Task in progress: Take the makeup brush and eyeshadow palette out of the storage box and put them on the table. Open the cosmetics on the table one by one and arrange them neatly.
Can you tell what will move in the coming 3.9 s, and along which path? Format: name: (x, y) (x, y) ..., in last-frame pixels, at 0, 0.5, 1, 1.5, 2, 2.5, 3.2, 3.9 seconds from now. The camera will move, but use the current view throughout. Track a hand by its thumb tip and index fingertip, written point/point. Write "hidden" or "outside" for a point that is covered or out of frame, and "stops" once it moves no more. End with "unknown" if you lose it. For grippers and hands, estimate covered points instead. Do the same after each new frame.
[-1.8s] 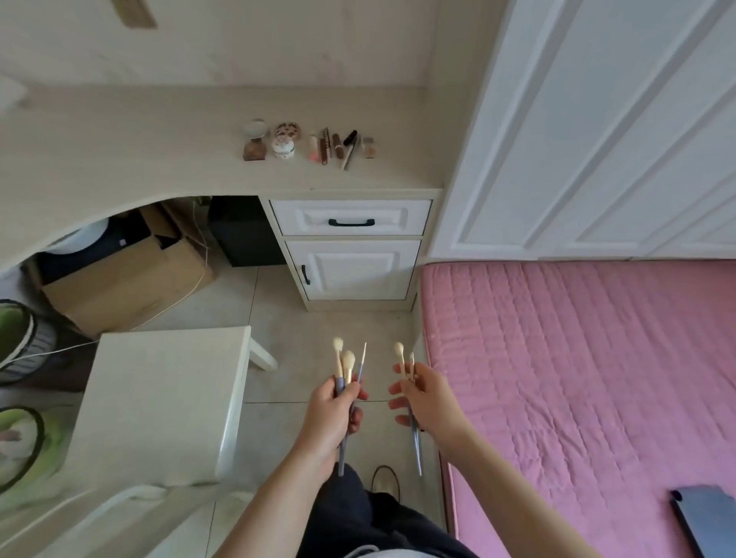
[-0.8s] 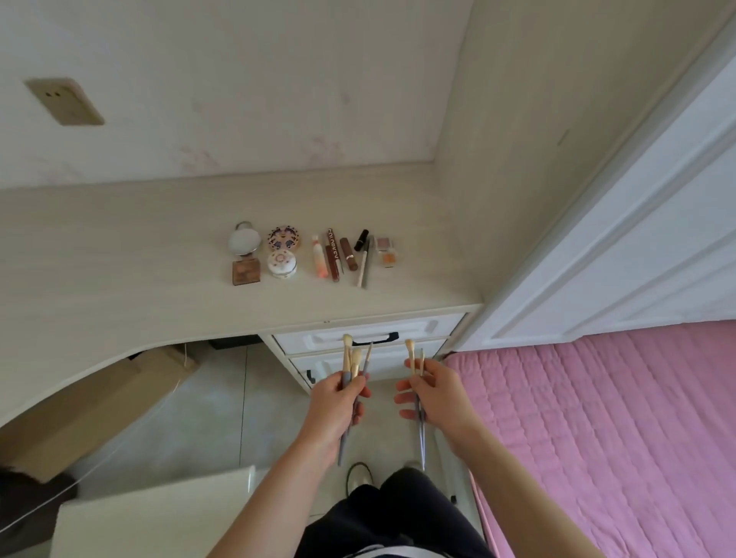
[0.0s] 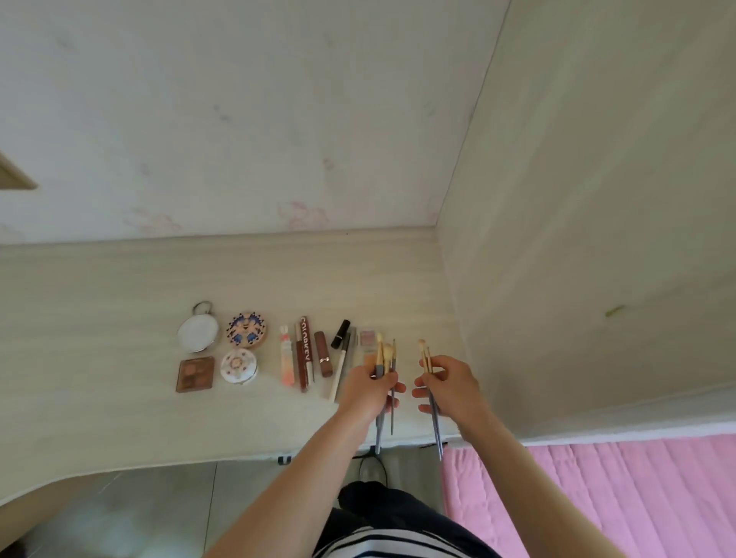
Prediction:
bunch of three gray-handled makeup brushes: (384, 385) (403, 349) (411, 362) (414, 359) (416, 360) (400, 351) stops
pair of gray-handled makeup brushes: (432, 395) (433, 360) (428, 360) (429, 362) (431, 361) (432, 358) (431, 351) (431, 351)
left hand: (392, 374)/(394, 376) (411, 341)/(412, 344) (401, 354)/(403, 358) (399, 349)/(403, 347) (408, 353)/(408, 348) (364, 340)/(370, 332) (207, 359)/(213, 346) (186, 338)/(185, 327)
right hand: (427, 376)/(420, 365) (429, 342)/(428, 336) (433, 346)/(429, 342) (433, 350)/(431, 341) (431, 353)/(429, 348) (415, 341)/(413, 333) (274, 342)/(273, 330) (200, 332)/(226, 318)

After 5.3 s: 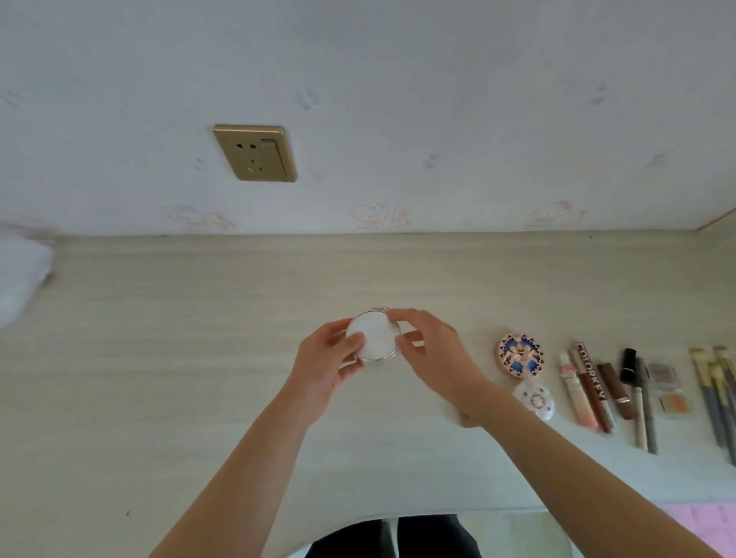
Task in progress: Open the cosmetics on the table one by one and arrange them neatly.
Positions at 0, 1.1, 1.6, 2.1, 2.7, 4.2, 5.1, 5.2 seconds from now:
round silver compact with white lid and ring: (373, 336) (334, 324) (319, 398) (315, 408) (320, 414) (314, 422) (320, 418) (320, 418)
left hand: (362, 337)/(361, 324) (335, 355)/(326, 303) (322, 423)/(320, 375) (316, 442)/(317, 384) (316, 449)/(318, 393) (318, 454)/(321, 370) (322, 439)/(311, 373) (322, 439)/(310, 372)
right hand: (400, 337)/(386, 312) (348, 340)/(343, 316) (330, 417)/(328, 393) (315, 436)/(311, 387) (315, 446)/(314, 385) (321, 428)/(312, 401) (321, 424)/(326, 403) (321, 417)/(320, 396)

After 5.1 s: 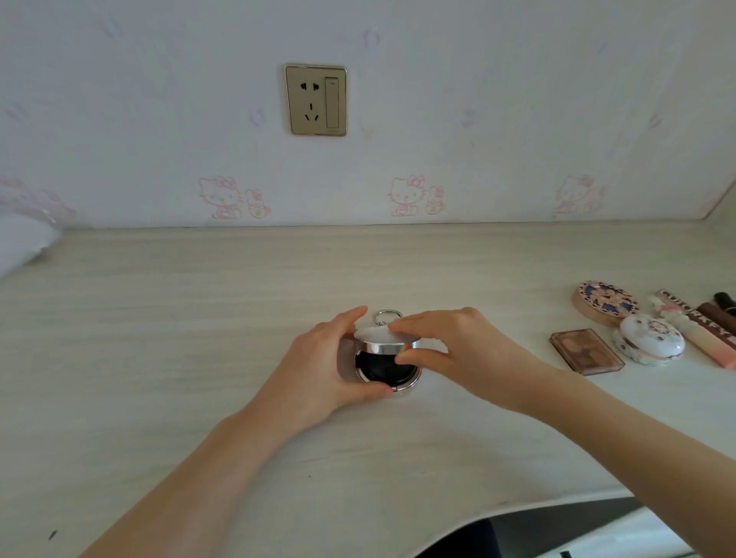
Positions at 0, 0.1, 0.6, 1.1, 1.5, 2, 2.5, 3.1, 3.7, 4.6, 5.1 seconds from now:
round silver compact with white lid and ring: (388, 360) (388, 360) (387, 355) (389, 355) (386, 350) (354, 295) (329, 263) (329, 256) stops
rose-gold compact with blue pattern: (605, 303) (605, 303) (605, 303) (605, 303) (605, 303) (605, 303) (605, 303) (605, 303) (604, 300) (603, 296) (601, 277)
left hand: (393, 393)/(372, 302) (393, 393)/(370, 301) (396, 391)/(367, 301) (373, 381)/(349, 319) (369, 400)/(373, 373) (338, 321)/(343, 303) (317, 277)/(319, 264) (321, 271)/(324, 249) (506, 296)/(505, 279) (593, 294)/(573, 301) (568, 266)/(571, 251)
right hand: (396, 350)/(395, 339) (396, 339)/(387, 328) (397, 329)/(386, 305) (413, 374)/(419, 324) (396, 387)/(393, 353) (362, 304)/(363, 280) (333, 270)/(339, 255) (356, 268)/(363, 234) (565, 292)/(565, 265) (607, 292)/(625, 296) (606, 270)/(623, 259)

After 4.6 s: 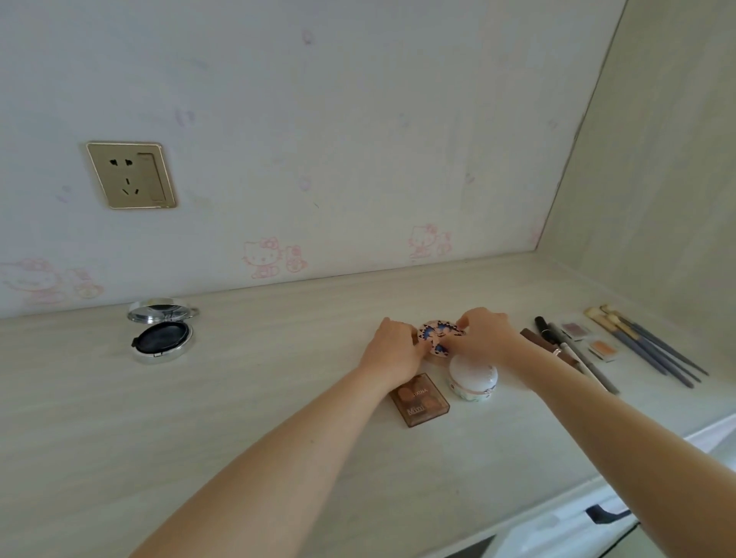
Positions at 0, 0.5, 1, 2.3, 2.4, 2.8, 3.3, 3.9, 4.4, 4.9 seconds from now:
rose-gold compact with blue pattern: (439, 337) (426, 323) (343, 337) (200, 379) (199, 380) (200, 382) (232, 389) (234, 403) stops
left hand: (429, 337)/(419, 344) (398, 316)/(403, 300) (318, 331)/(323, 324) (171, 364)/(219, 365) (169, 365)/(217, 365) (168, 368)/(215, 362) (204, 399)/(214, 368) (233, 436)/(202, 365) (234, 432)/(203, 366) (236, 432)/(202, 372)
right hand: (441, 334)/(462, 333) (430, 315)/(443, 303) (360, 317)/(369, 322) (173, 401)/(188, 357) (167, 421)/(186, 362) (184, 416)/(191, 356) (227, 408)/(216, 372) (234, 405)/(222, 380) (236, 372)/(217, 373) (250, 368)/(253, 334)

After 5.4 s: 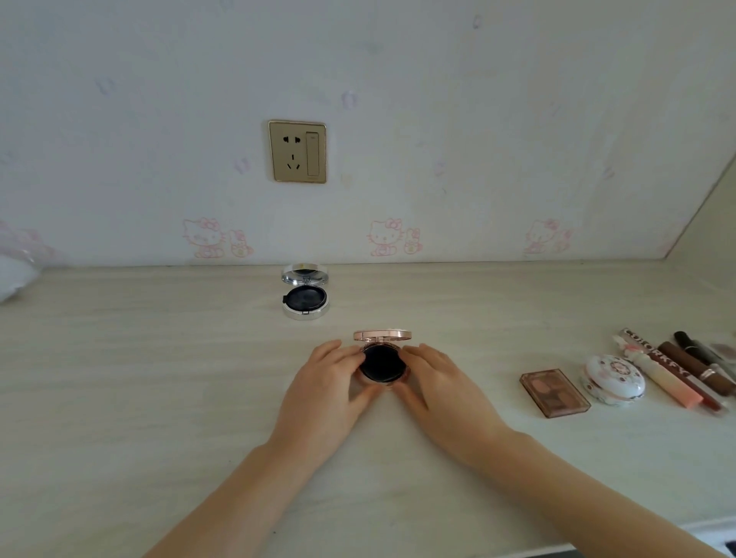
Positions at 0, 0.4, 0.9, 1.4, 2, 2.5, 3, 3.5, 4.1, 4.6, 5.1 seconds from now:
rose-gold compact with blue pattern: (382, 360) (375, 328) (363, 301) stops
white floral round compact: (613, 381) (613, 381) (613, 381) (613, 381) (613, 381) (613, 381) (620, 381) (632, 380) (580, 342) (490, 337) (423, 335)
left hand: (385, 382)/(376, 346) (373, 341)/(368, 318) (350, 336)/(345, 324) (355, 331)/(345, 319) (449, 341)/(445, 322) (589, 353)/(577, 338) (605, 365)/(580, 367) (616, 378)/(605, 357) (570, 339)/(564, 313) (478, 335)/(472, 317) (404, 321)/(413, 321)
right hand: (396, 377)/(395, 354) (385, 337)/(383, 319) (375, 309)/(375, 299) (375, 305)/(374, 294) (492, 334)/(485, 308) (635, 358)/(621, 353) (636, 369)/(640, 396) (633, 380)/(644, 368) (583, 339)/(597, 321) (496, 351)/(494, 304) (418, 348)/(423, 304)

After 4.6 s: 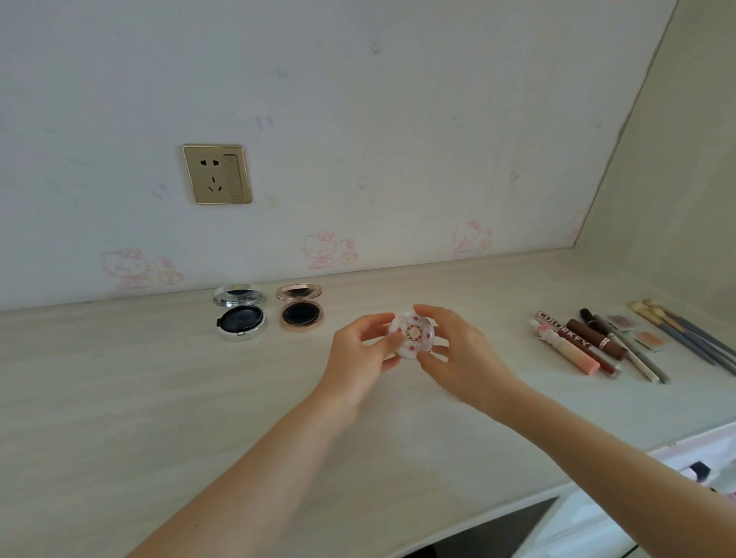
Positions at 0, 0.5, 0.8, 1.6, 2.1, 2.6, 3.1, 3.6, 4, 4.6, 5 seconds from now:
white floral round compact: (412, 335) (348, 341) (336, 342) (336, 352) (340, 365) (343, 379) (342, 376) (341, 376) (344, 372) (359, 319) (354, 305)
left hand: (402, 334)/(397, 318) (331, 330)/(341, 329) (332, 353)/(335, 334) (328, 373)/(331, 341) (339, 389)/(316, 333) (347, 400)/(320, 342) (341, 400)/(322, 354) (344, 400)/(321, 367) (346, 387)/(345, 368) (361, 326)/(350, 326) (352, 309)/(342, 314)
right hand: (421, 347)/(415, 304) (344, 355)/(349, 312) (334, 341)/(339, 313) (340, 360)/(330, 322) (344, 371)/(339, 328) (345, 377)/(336, 346) (345, 346)/(332, 337) (367, 369)/(370, 342) (352, 389)/(355, 364) (363, 332)/(369, 322) (357, 315)/(365, 310)

